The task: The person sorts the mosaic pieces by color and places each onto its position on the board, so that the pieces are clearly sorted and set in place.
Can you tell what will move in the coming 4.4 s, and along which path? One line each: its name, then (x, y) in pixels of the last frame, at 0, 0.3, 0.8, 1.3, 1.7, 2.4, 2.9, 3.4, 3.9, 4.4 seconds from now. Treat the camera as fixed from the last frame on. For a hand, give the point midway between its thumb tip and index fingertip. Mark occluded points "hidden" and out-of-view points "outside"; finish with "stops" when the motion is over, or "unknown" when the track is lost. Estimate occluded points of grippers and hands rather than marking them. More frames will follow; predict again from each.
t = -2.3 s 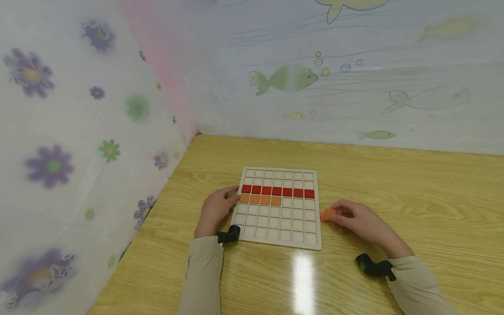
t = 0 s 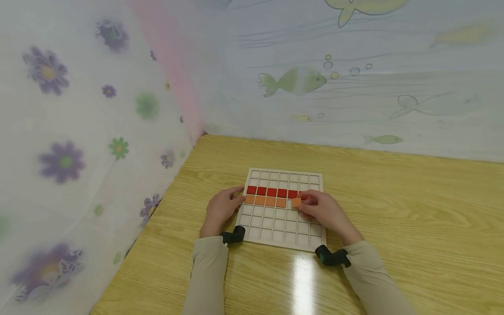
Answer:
right hand: (296, 202) (295, 202) (293, 204) (293, 205) (292, 204) (297, 201) (306, 204) (312, 205) (323, 207) (327, 216)

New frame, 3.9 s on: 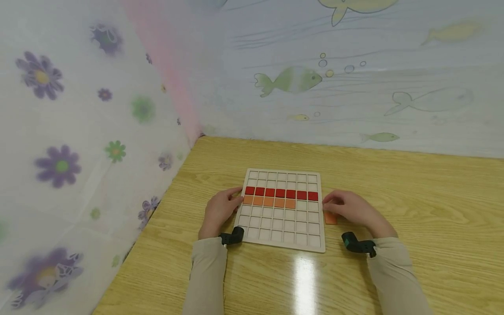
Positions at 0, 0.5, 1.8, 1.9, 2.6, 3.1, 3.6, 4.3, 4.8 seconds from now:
orange square mosaic tile: (331, 219) (331, 219) (330, 213) (330, 213) (331, 208) (331, 201) (324, 200) (314, 201) (306, 204)
right hand: (321, 205) (325, 213) (326, 212) (326, 212) (325, 206) (324, 200) (318, 200) (309, 202) (302, 203)

